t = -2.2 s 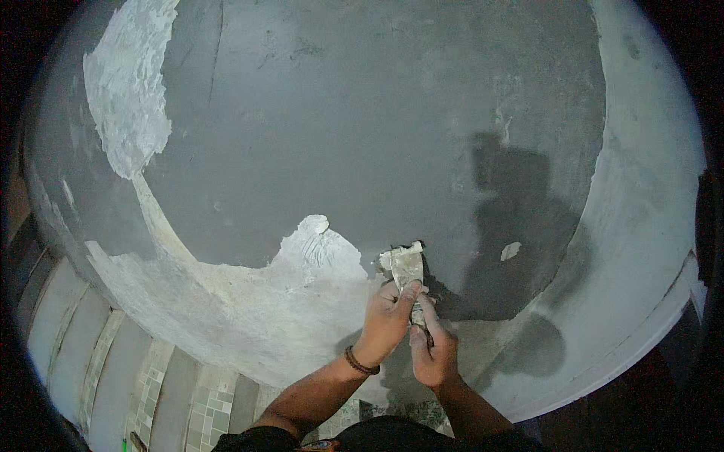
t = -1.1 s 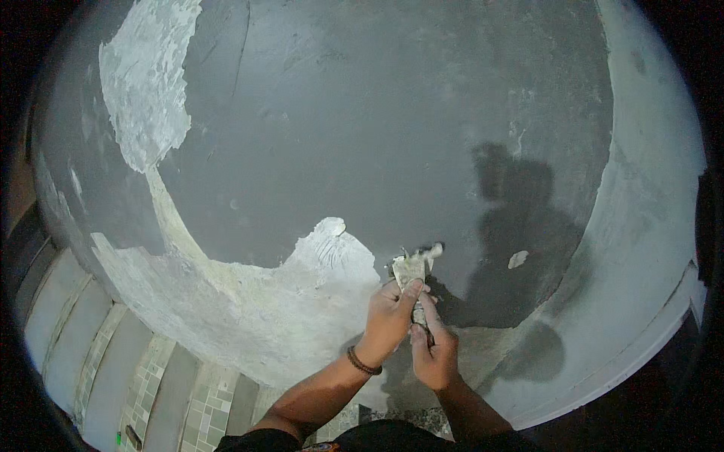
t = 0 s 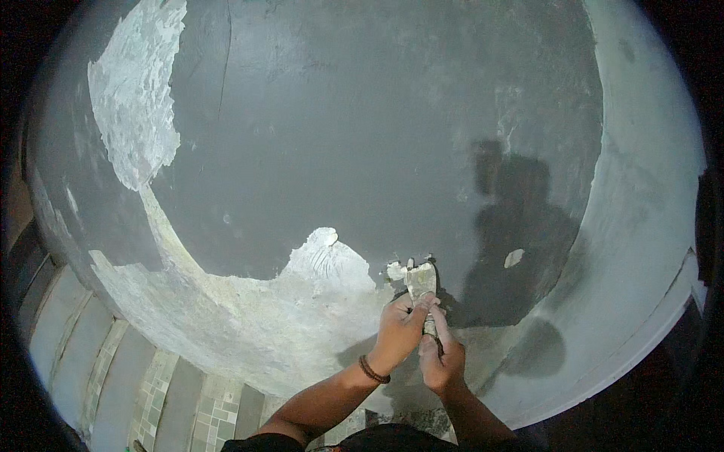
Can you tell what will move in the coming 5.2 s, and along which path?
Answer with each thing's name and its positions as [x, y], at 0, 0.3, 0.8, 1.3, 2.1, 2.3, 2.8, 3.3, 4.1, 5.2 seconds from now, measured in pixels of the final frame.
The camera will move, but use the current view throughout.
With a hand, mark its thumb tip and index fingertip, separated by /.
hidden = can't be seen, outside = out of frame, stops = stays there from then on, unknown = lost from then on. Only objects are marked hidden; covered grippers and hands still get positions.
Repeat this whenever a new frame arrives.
metal putty knife: [425, 299] [424, 299] [413, 294] [407, 295] [395, 294] [393, 297] [389, 291] [397, 300] [464, 330] [440, 279]
left hand: [428, 295]/[433, 304] [428, 294]/[434, 305] [417, 289]/[427, 297] [407, 290]/[418, 295] [398, 292]/[408, 300] [395, 291]/[407, 299] [389, 286]/[400, 295] [374, 278]/[389, 278] [363, 248]/[375, 255] [366, 249]/[376, 258]
right hand: [427, 335]/[434, 302] [429, 333]/[434, 299] [420, 332]/[422, 299] [416, 329]/[419, 295] [403, 336]/[407, 301] [402, 336]/[405, 302] [396, 330]/[400, 293] [403, 330]/[409, 295] [457, 361]/[470, 335] [459, 319]/[460, 276]

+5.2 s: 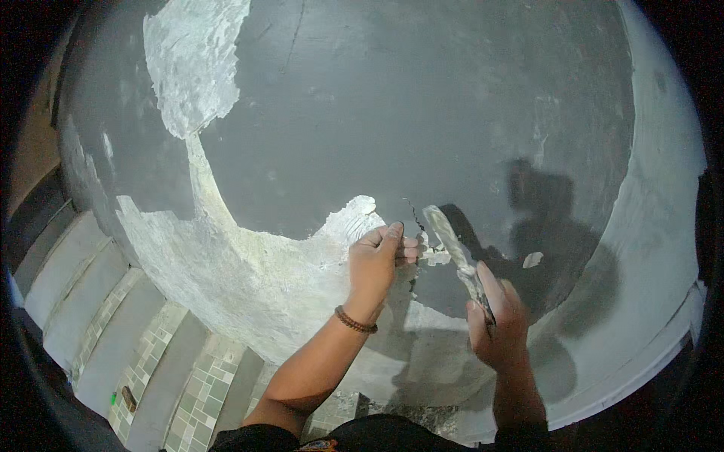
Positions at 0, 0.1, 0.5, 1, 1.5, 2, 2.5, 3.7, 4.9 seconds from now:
metal putty knife: [463, 263] [450, 252] [424, 211] [462, 218] [505, 308] [474, 338] [457, 346] [448, 370] [413, 287]
gray and white paint flake: [400, 223] [401, 222] [402, 224] [406, 222] [392, 254] [394, 296] [388, 309] hidden hidden
left hand: [398, 225]/[406, 235] [400, 225]/[409, 236] [403, 225]/[413, 238] [406, 229]/[414, 243] [386, 266]/[387, 269] [386, 296]/[396, 280] [382, 310]/[383, 300] [390, 318]/[394, 294] [408, 285]/[416, 297]
right hand: [474, 305]/[482, 263] [469, 291]/[467, 248] [469, 241]/[448, 199] [516, 247]/[495, 203] [497, 340]/[505, 322] [469, 365]/[476, 349] [454, 371]/[460, 355] [444, 396]/[453, 380] [421, 315]/[425, 294]

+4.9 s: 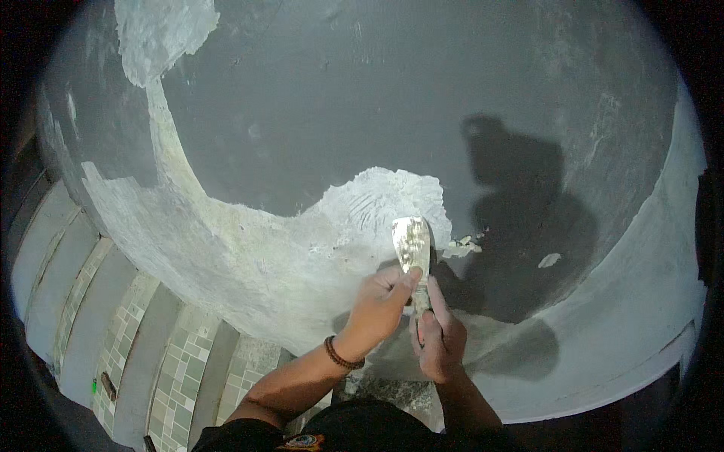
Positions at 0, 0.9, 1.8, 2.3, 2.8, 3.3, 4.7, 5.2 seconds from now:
metal putty knife: [419, 278] [416, 263] [408, 255] [399, 243] [400, 241] [424, 295] [407, 270] [409, 266]
left hand: [414, 276]/[422, 289] [412, 259]/[415, 279] [405, 240]/[405, 264] [397, 239]/[395, 263] [398, 233]/[393, 262] [335, 337]/[347, 324] [381, 310]/[402, 311] [386, 308]/[401, 305]
right hand: [428, 312]/[428, 284] [423, 299]/[423, 271] [411, 289]/[415, 252] [400, 287]/[409, 248] [400, 281]/[407, 244] [425, 325]/[431, 293] [397, 286]/[424, 240] [402, 279]/[426, 230]

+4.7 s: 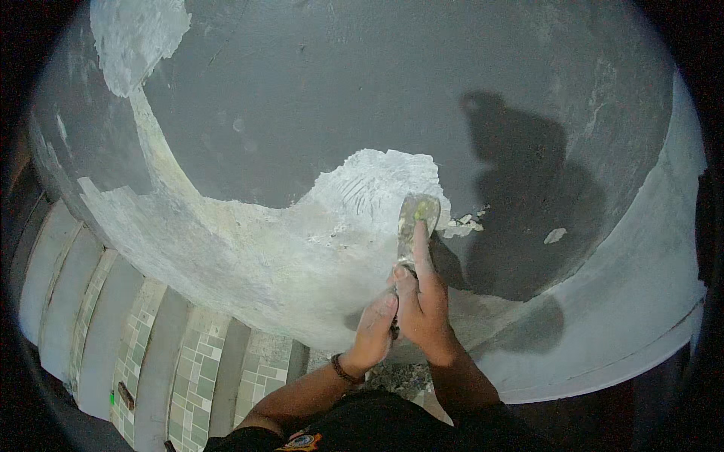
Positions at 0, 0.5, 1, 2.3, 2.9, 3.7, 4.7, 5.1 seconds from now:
metal putty knife: [408, 253] [410, 249] [411, 229] [383, 222] [370, 229] [358, 232] [355, 234] [355, 248]
left hand: [386, 296]/[407, 295] [389, 294]/[405, 289] [387, 286]/[399, 280] [363, 281]/[386, 283] [355, 281]/[377, 280] [348, 286]/[376, 287] stops
right hand: [399, 271]/[423, 221] [403, 263]/[425, 211] [396, 254]/[418, 206] [370, 254]/[389, 203] [364, 250]/[378, 201] [349, 261]/[358, 210] [343, 260]/[350, 208] [348, 263]/[345, 212]

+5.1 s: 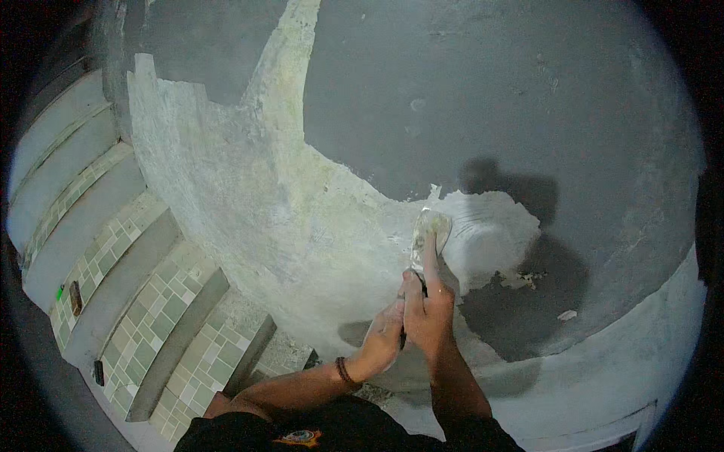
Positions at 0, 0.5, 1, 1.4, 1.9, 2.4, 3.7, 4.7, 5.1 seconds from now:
metal putty knife: [421, 262] [419, 245] [414, 268] [416, 261] [417, 258] [420, 259] [417, 274] [396, 258] [395, 253]
left hand: [396, 295]/[418, 306] [396, 290]/[416, 303] [393, 300]/[405, 316] [400, 300]/[402, 278] [404, 296]/[404, 268] [408, 297]/[403, 272] [402, 304]/[402, 280] [383, 298]/[388, 278] [370, 295]/[394, 299]
right hand: [413, 274]/[432, 228] [408, 266]/[431, 218] [412, 271]/[402, 263] [413, 267]/[405, 257] [415, 261]/[406, 254] [416, 260]/[411, 250] [412, 268]/[404, 263] [393, 261]/[384, 256] [392, 258]/[380, 250]

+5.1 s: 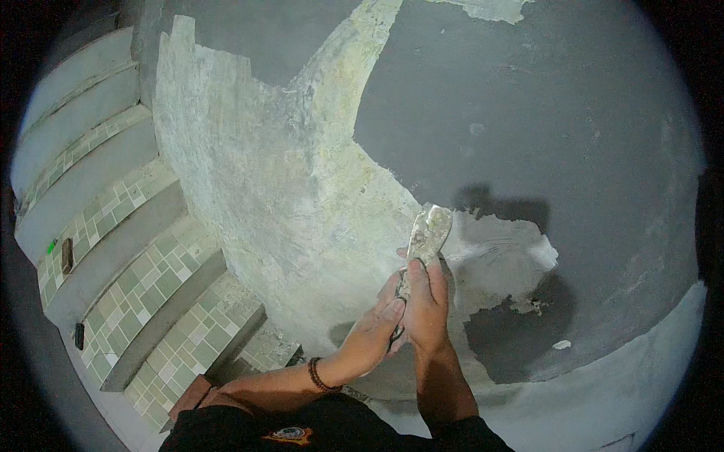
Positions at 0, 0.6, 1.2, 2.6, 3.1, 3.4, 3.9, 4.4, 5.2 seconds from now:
metal putty knife: [417, 263] [419, 283] [424, 278] [423, 267] [422, 269] [423, 262] [426, 274] [433, 256] [423, 269]
left hand: [389, 302]/[408, 308] [400, 320]/[407, 328] [404, 309]/[409, 341] [403, 304]/[411, 330] [406, 305]/[413, 335] [406, 301]/[413, 329] [412, 305]/[416, 333] [419, 299]/[422, 326] [403, 303]/[411, 328]
right hand: [414, 268]/[402, 258] [414, 276]/[398, 257] [425, 266]/[405, 262] [418, 260]/[401, 262] [419, 254]/[400, 257] [420, 249]/[401, 254] [425, 247]/[407, 250] [435, 246]/[415, 248] [421, 254]/[402, 258]

